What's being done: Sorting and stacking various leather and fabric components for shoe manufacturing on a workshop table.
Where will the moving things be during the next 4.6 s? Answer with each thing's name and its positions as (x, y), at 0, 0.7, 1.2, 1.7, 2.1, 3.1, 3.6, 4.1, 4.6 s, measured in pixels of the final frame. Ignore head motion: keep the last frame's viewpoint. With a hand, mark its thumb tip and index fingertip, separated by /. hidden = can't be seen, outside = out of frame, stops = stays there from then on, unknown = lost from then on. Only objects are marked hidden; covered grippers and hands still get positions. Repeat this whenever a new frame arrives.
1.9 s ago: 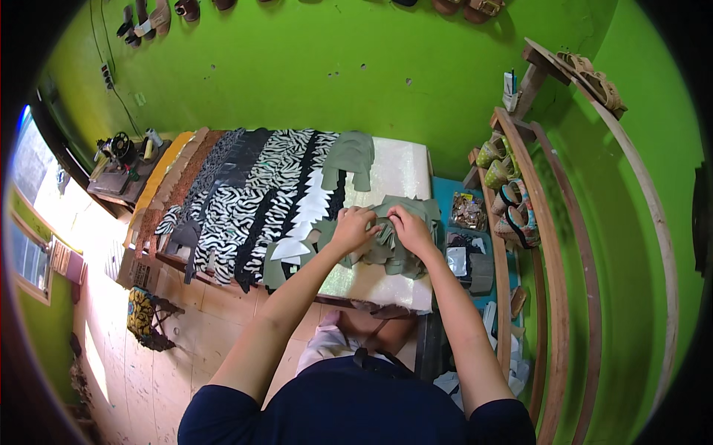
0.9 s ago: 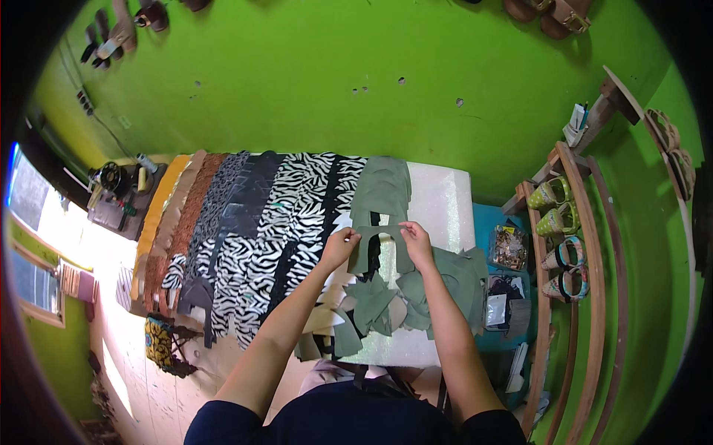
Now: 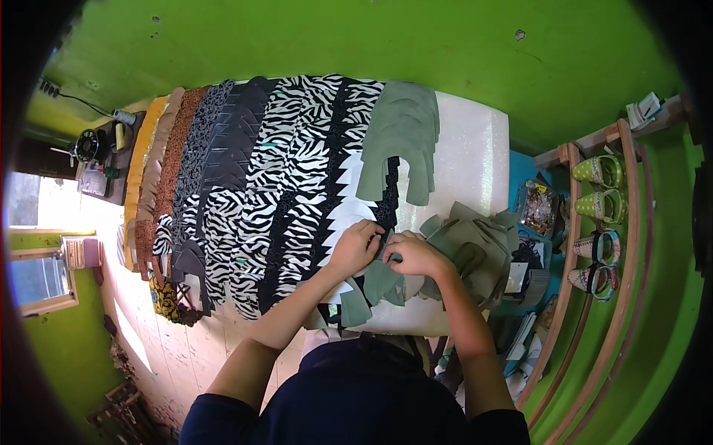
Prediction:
green U-shaped leather piece: (380, 267) (394, 250) (399, 171) (391, 159) (397, 157) stops
green U-shaped leather piece: hidden hidden hidden hidden hidden hidden hidden (468, 251) (457, 275)
left hand: (378, 237)/(380, 232) (386, 244)/(382, 243) (379, 176)/(376, 181) (375, 166)/(366, 170) (380, 177)/(382, 157) (384, 190)/(378, 168) (415, 223)/(413, 211) (456, 251)/(464, 233) (444, 254)/(440, 248)
right hand: (394, 267)/(389, 263) (397, 244)/(398, 237) (407, 173)/(413, 169) (403, 166)/(412, 161) (406, 166)/(414, 158) (411, 185)/(414, 166) (441, 219)/(437, 205) (472, 238)/(475, 226) (458, 256)/(461, 250)

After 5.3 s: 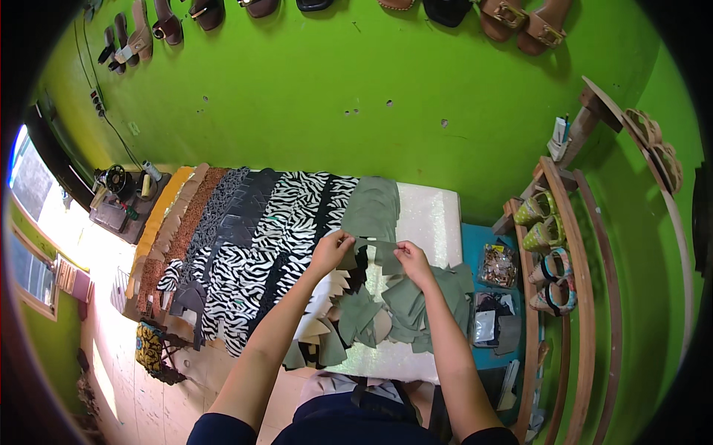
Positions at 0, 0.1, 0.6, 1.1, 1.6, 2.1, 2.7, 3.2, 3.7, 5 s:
green U-shaped leather piece: (377, 247) (370, 243) (364, 234) (364, 232) (364, 232) (364, 232) (364, 232) (364, 232) (364, 232) hidden
green U-shaped leather piece: hidden hidden hidden (365, 314) (375, 323) (374, 331) (355, 303) (365, 253) (361, 239) (361, 238)
left hand: (353, 241)/(349, 239) (349, 239)/(346, 239) (347, 240)/(344, 230) (363, 306)/(363, 297) (366, 322)/(365, 316) (360, 327)/(355, 322) (344, 298)/(341, 298) (356, 254)/(353, 257) (350, 241)/(345, 245) (351, 255)/(351, 245)
right hand: (394, 251)/(395, 248) (388, 251)/(390, 247) (385, 250)/(383, 244) (370, 310)/(369, 302) (383, 319)/(382, 314) (387, 324)/(389, 319) (365, 299)/(366, 294) (379, 258)/(380, 255) (380, 242)/(380, 244) (360, 256)/(363, 248)

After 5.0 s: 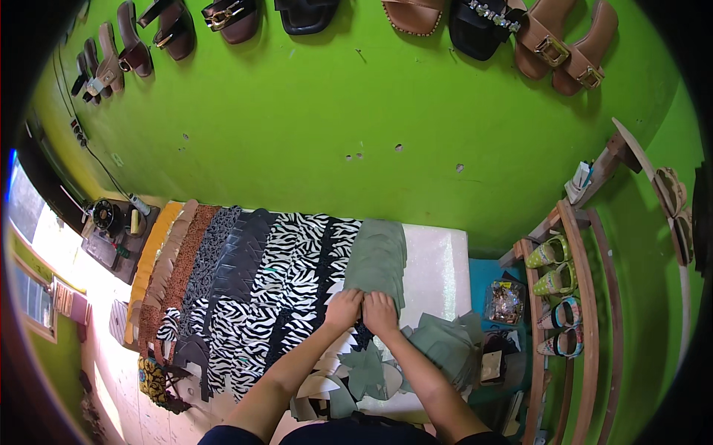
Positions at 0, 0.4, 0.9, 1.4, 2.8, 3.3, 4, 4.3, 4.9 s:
green U-shaped leather piece: hidden hidden hidden hidden (425, 342) (424, 352) (388, 333) (381, 313) (370, 298)
left hand: (355, 304)/(355, 293) (358, 316)/(353, 293) (359, 318)/(353, 295) (361, 317)/(356, 294) (411, 364)/(404, 350) (423, 360)/(419, 345) (382, 344)/(392, 336) (370, 321)/(370, 311) (349, 303)/(349, 297)
right hand: (364, 305)/(367, 296) (368, 313)/(375, 295) (370, 313)/(375, 296) (374, 311)/(375, 294) (451, 340)/(453, 333) (435, 355)/(432, 349) (397, 342)/(389, 327) (393, 320)/(392, 313) (389, 305)/(389, 296)

